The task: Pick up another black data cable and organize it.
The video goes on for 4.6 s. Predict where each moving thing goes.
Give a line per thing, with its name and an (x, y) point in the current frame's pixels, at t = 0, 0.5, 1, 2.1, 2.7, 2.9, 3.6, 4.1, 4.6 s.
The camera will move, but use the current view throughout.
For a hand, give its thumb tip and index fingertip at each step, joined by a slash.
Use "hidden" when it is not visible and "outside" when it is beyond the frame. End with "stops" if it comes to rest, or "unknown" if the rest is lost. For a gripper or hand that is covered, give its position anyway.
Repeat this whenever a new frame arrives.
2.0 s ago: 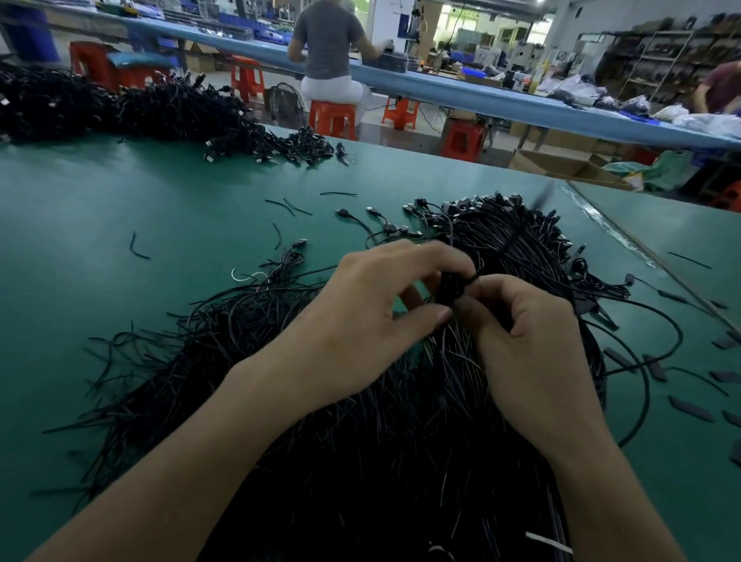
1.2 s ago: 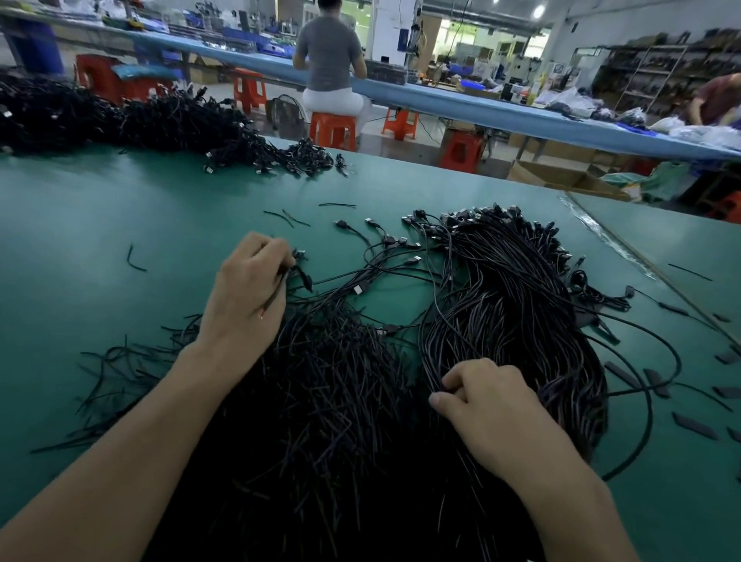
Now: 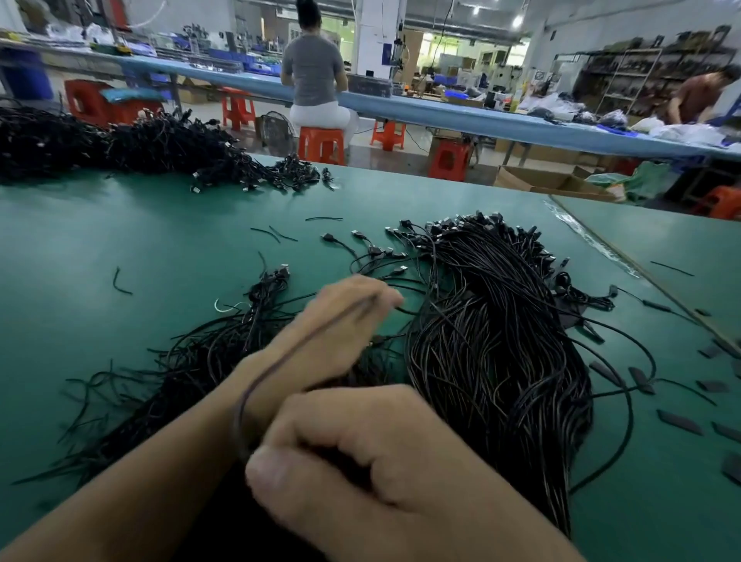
black data cable: (278, 362) (350, 315) (391, 299) (388, 335) (417, 328) (386, 329) (385, 350) (348, 308) (364, 373)
left hand: (393, 290)/(405, 297) (367, 267)/(377, 288) (351, 284)/(372, 275) (424, 270)/(437, 369) (418, 295)/(415, 382) (409, 275)/(377, 359) (424, 294)/(400, 389) (369, 263)/(396, 272) (413, 300)/(359, 369)
right hand: (270, 426)/(296, 465) (434, 334)/(410, 304) (427, 326)/(416, 335) (406, 330)/(404, 362) (417, 314)/(413, 349) (434, 307)/(425, 332) (418, 320)/(431, 335) (366, 366)/(368, 400) (416, 346)/(420, 343)

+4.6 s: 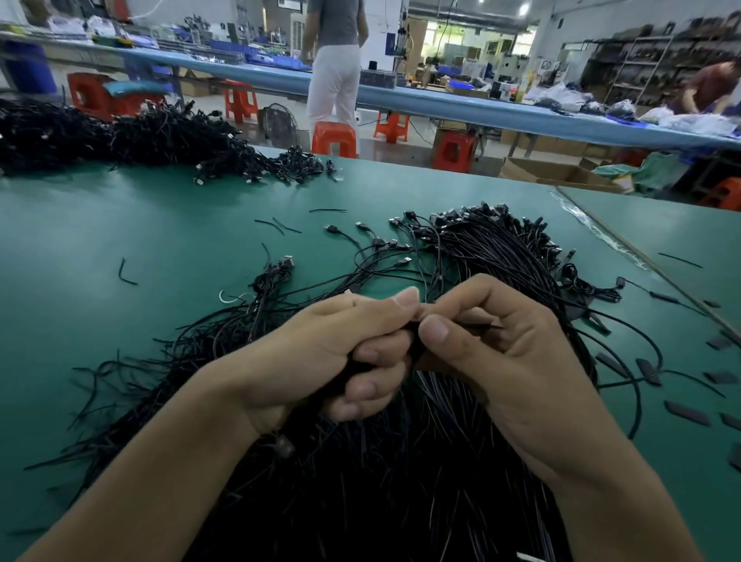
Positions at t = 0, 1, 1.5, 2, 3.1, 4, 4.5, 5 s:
black data cable: (370, 362) (352, 284) (349, 282) (406, 351) (377, 298) (395, 361) (384, 374) (401, 355)
black twist tie: hidden hidden hidden (377, 293) (359, 305) hidden hidden hidden
left hand: (420, 288)/(365, 357) (351, 235)/(334, 318) (343, 234)/(342, 317) (430, 299)/(431, 307) (365, 239)/(419, 307) (450, 318)/(401, 376) unknown
right hand: (423, 334)/(427, 331) (383, 403)/(403, 412) (390, 416)/(401, 430) (418, 318)/(402, 322) (387, 338)/(384, 334) (399, 336)/(392, 345) (382, 356)/(377, 363) (395, 343)/(394, 342)

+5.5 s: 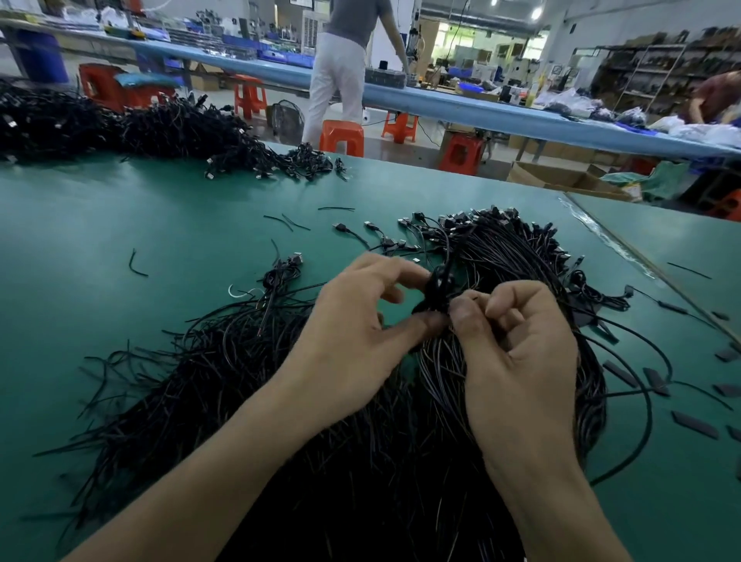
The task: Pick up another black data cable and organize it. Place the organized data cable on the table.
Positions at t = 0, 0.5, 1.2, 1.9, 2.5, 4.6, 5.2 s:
black data cable: (439, 292) (435, 294) (433, 302) (439, 293) (436, 288) (295, 273) (295, 273)
black data cable: hidden hidden hidden hidden hidden (398, 305) (424, 324)
left hand: (442, 318)/(439, 291) (429, 270)/(447, 277) (436, 307)/(417, 287) (456, 316)/(425, 310) (446, 329)/(431, 272) (399, 244)/(416, 283) (419, 310)/(405, 323)
right hand: (455, 297)/(483, 314) (432, 314)/(471, 328) (443, 307)/(485, 322) (454, 301)/(498, 326) (439, 317)/(484, 335) (419, 345)/(413, 386) (389, 336)/(397, 360)

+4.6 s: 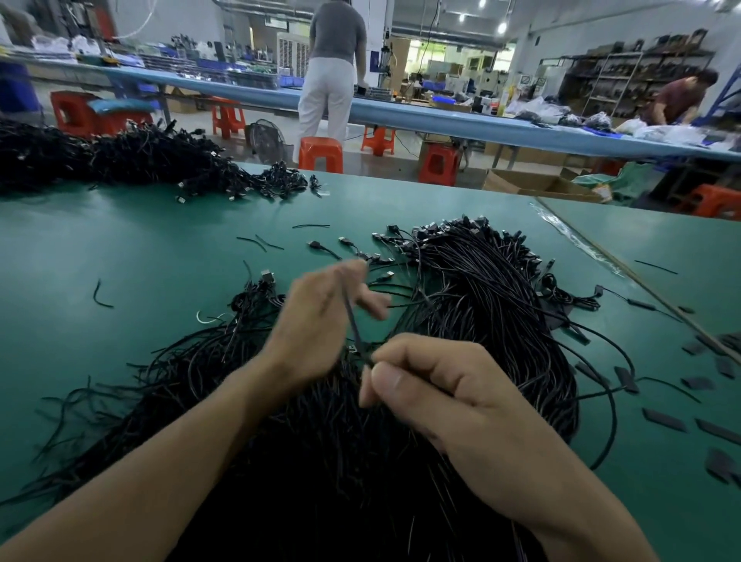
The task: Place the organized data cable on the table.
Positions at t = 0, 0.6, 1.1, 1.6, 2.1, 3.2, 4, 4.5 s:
black data cable: (354, 327) (383, 343) (322, 303) (384, 336) (352, 322) (381, 348) (367, 379) (319, 318)
left hand: (358, 264)/(376, 301) (379, 329)/(368, 341) (204, 199)/(242, 250) (352, 299)/(365, 297) (348, 313)/(331, 322) (384, 304)/(392, 391) (386, 315)/(384, 375) (294, 237)/(344, 247)
right hand: (368, 368)/(364, 410) (342, 360)/(357, 381) (446, 339)/(435, 398) (332, 390)/(392, 290) (406, 317)/(397, 356) (382, 337)/(390, 349) (363, 366)/(373, 386) (349, 355)/(335, 377)

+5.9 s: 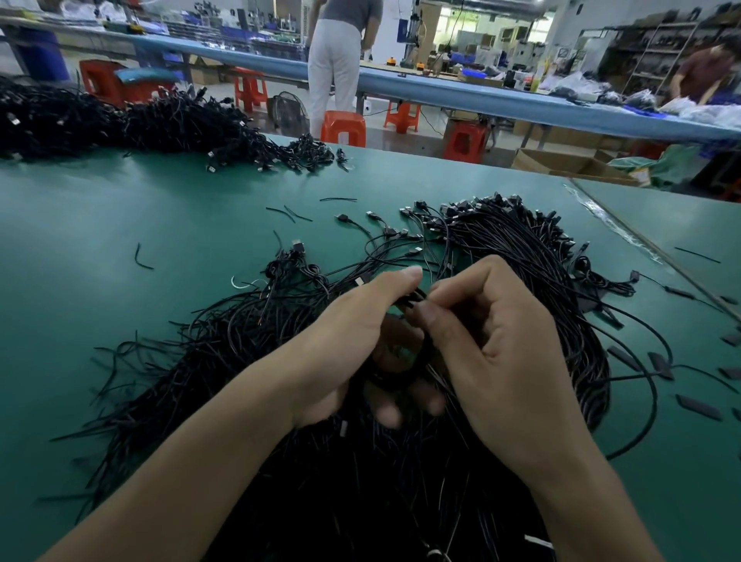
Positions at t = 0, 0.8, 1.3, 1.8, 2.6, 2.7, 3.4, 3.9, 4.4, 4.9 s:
black data cable: (408, 336) (356, 261) (408, 323) (394, 294) (391, 286) (386, 284) (399, 337) (411, 352) (405, 338) (440, 277)
black twist tie: hidden hidden (446, 283) (346, 253) (343, 258) (340, 260) (377, 297) (403, 322) hidden hidden
left hand: (423, 268)/(451, 358) (343, 214)/(328, 296) (418, 283)/(403, 320) (387, 242)/(431, 286) (373, 233)/(429, 278) (370, 237)/(416, 298) (441, 269)/(391, 341) (433, 402)/(412, 391) (432, 366)/(423, 374) (448, 305)/(467, 288)
right hand: (419, 304)/(432, 310) (384, 381)/(392, 398) (446, 292)/(442, 293) (413, 310)/(390, 278) (394, 316)/(380, 320) (383, 315)/(374, 322) (414, 319)/(398, 327) (395, 348)/(383, 289) (408, 331)/(402, 338) (450, 287)/(445, 289)

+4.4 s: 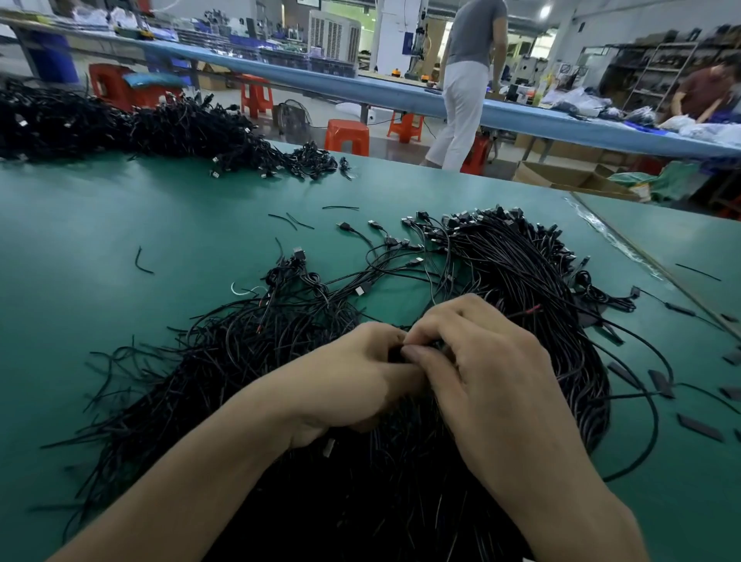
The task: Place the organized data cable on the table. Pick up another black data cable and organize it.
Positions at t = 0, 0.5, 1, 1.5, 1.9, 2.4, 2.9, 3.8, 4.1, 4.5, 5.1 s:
black data cable: (405, 351) (442, 291) (434, 289) (443, 280) (446, 334) (415, 309) (418, 319) (427, 311) (408, 305) (396, 289) (301, 267)
left hand: (431, 380)/(422, 389) (449, 319)/(469, 303) (433, 303)/(449, 294) (435, 303)/(431, 204) (424, 319)/(461, 327) (406, 259)/(441, 300) (392, 331)/(445, 306) (433, 296)/(437, 301) (422, 316)/(389, 273) (390, 324)/(406, 283) (302, 278)/(304, 278)
right hand: (408, 345)/(401, 351) (451, 302)/(446, 303) (445, 294)/(438, 298) (439, 304)/(418, 316) (476, 294)/(467, 304) (424, 308)/(413, 316) (454, 307)/(446, 317) (417, 311)/(418, 313) (416, 317)/(413, 323) (406, 339)/(409, 346) (452, 368)/(453, 369)

